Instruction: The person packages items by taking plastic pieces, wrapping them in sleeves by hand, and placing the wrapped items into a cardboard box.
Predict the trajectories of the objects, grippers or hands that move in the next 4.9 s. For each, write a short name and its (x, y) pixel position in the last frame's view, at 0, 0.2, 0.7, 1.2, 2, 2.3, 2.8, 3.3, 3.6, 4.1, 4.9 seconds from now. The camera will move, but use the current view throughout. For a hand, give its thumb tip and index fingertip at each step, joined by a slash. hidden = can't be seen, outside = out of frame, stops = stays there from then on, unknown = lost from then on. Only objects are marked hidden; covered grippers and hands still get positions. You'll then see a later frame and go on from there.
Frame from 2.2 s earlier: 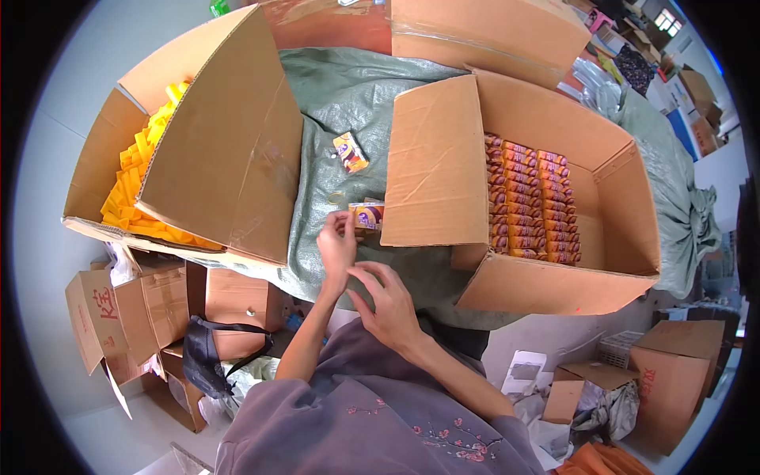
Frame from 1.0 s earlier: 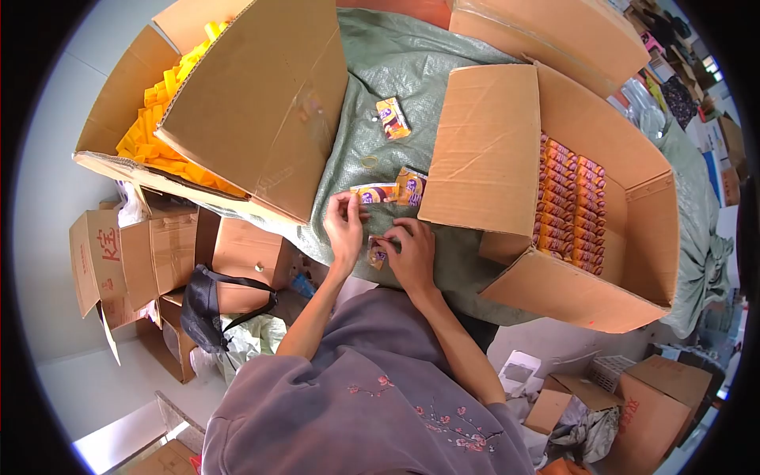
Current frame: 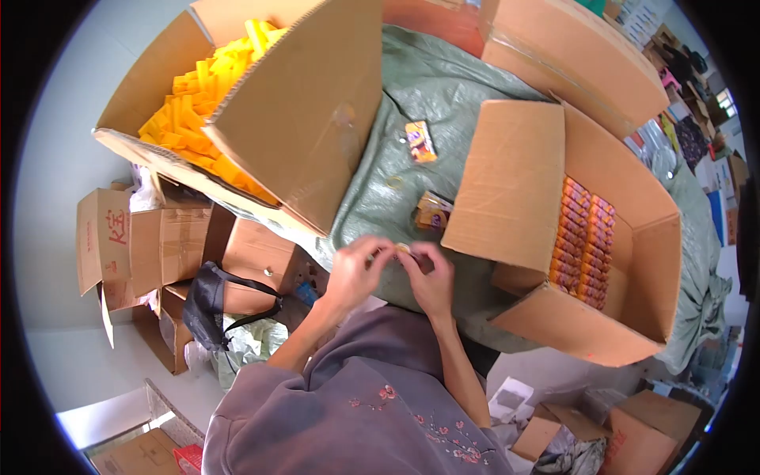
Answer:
orange and purple printed sleeve: (404, 248) (414, 270) (419, 284) (425, 316) (485, 322) (477, 328) (474, 332) (468, 331) (463, 328) (478, 332) (476, 319)
yellow plastic tube: hidden hidden hidden outside (464, 283) (465, 288) (467, 290) (467, 285) (467, 283) (481, 317) (479, 311)
left hand: (389, 253)/(387, 247) (194, 264)/(173, 228) (227, 124)/(223, 127) (182, 7)/(177, 2) (471, 298)/(467, 246) (474, 293)/(469, 245) (474, 288)/(472, 247) (477, 287)/(471, 245) (476, 282)/(472, 243) (478, 318)/(498, 295) (472, 304)/(489, 293)
right hand: (401, 255)/(407, 252) (416, 265)/(416, 265) (425, 285)/(417, 285) (441, 324)/(432, 317) (486, 327)/(499, 307) (479, 331)/(487, 310) (477, 333)/(482, 313) (473, 327)/(469, 309) (471, 324)/(464, 309) (492, 314)/(466, 307) (472, 323)/(483, 310)

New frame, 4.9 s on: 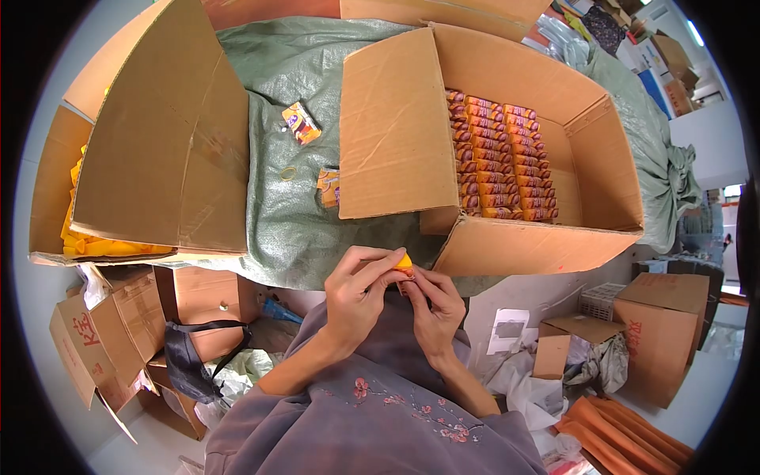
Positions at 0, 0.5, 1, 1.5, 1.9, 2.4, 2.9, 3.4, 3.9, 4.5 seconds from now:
orange and purple printed sleeve: (404, 280) (401, 279) (403, 276) (403, 282) (407, 283) (555, 167) (486, 103) stops
yellow plastic tube: (404, 271) (400, 269) (403, 267) (401, 277) (405, 280) (550, 165) (484, 103) stops
orange and purple printed sleeve: hidden hidden hidden hidden hidden hidden (322, 186) (310, 195) (331, 285) (352, 287)
left hand: (390, 268)/(401, 250) (390, 268)/(390, 253) (392, 265)/(391, 251) (389, 274)/(385, 257) (393, 285)/(386, 264) (319, 190)/(308, 179) (324, 185)/(317, 178) (293, 191)/(284, 185) (279, 296)/(250, 273) (120, 173)/(127, 169)
right hand: (406, 285)/(411, 268) (404, 285)/(408, 266) (406, 282)/(409, 265) (408, 285)/(404, 269) (412, 287)/(406, 271) (565, 179)/(559, 159) (492, 104)/(486, 97) (525, 97)/(518, 87) (324, 292)/(324, 278) (359, 292)/(353, 281)

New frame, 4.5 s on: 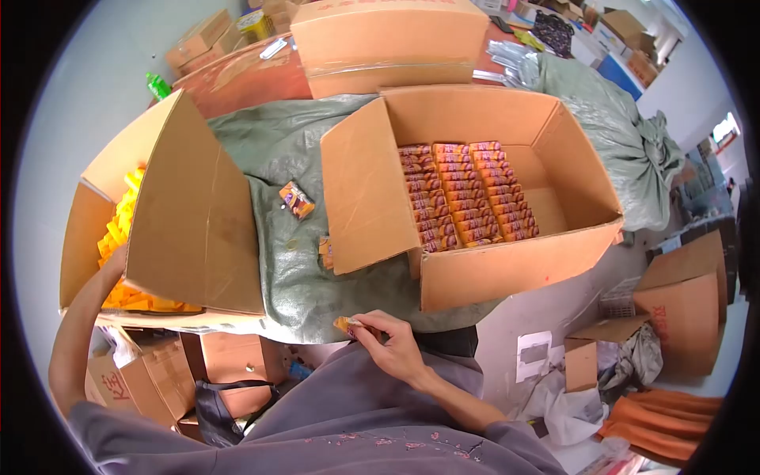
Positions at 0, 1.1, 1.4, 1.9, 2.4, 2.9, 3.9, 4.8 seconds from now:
orange and purple printed sleeve: (349, 327) (372, 306) (373, 310) (372, 318) (375, 318) (374, 319) (371, 315) (481, 157)
yellow plastic tube: hidden (309, 303) (332, 296) (330, 291) (333, 291) (345, 288) (369, 306) (479, 156)
left hand: (148, 249)/(153, 245) (320, 311)/(300, 287) (343, 306)/(313, 274) (327, 295)/(308, 260) (335, 295)/(311, 262) (348, 297)/(326, 262) (361, 305)/(363, 297) (325, 247)/(313, 239)
right hand: (355, 330)/(350, 322) (382, 307)/(374, 297) (382, 309)/(373, 296) (379, 316)/(368, 305) (379, 316)/(368, 305) (377, 314)/(367, 304) (378, 315)/(376, 300) (487, 157)/(479, 149)

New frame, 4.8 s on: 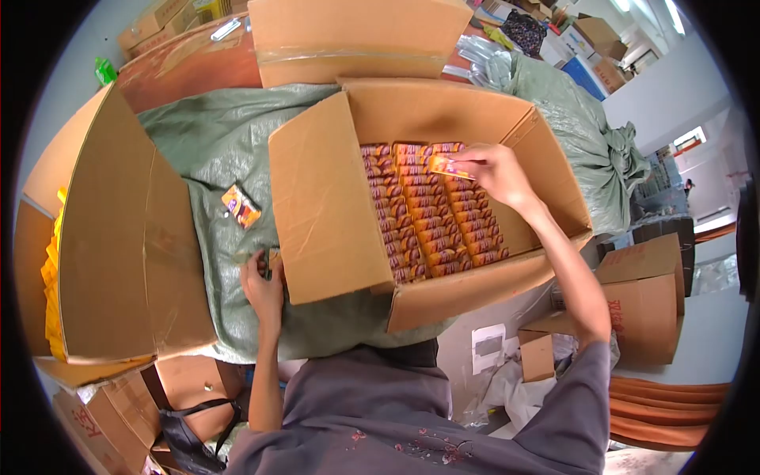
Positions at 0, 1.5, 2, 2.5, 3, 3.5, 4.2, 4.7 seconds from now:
orange and purple printed sleeve: (455, 167) (412, 148) stops
yellow plastic tube: (452, 166) (412, 148) stops
orange and purple printed sleeve: (272, 261) (298, 376) (314, 370) (307, 371) (332, 357) (333, 351) (337, 363) (338, 362)
yellow plastic tube: hidden hidden hidden hidden (296, 352) (285, 358) (293, 359) (313, 347)
right hand: (461, 168)/(453, 159) (308, 369)/(307, 367) (328, 368)/(320, 362) (321, 371)/(312, 364) (339, 352)/(325, 342) (341, 344)/(329, 333) (341, 355)/(326, 349) (335, 358)/(323, 346)

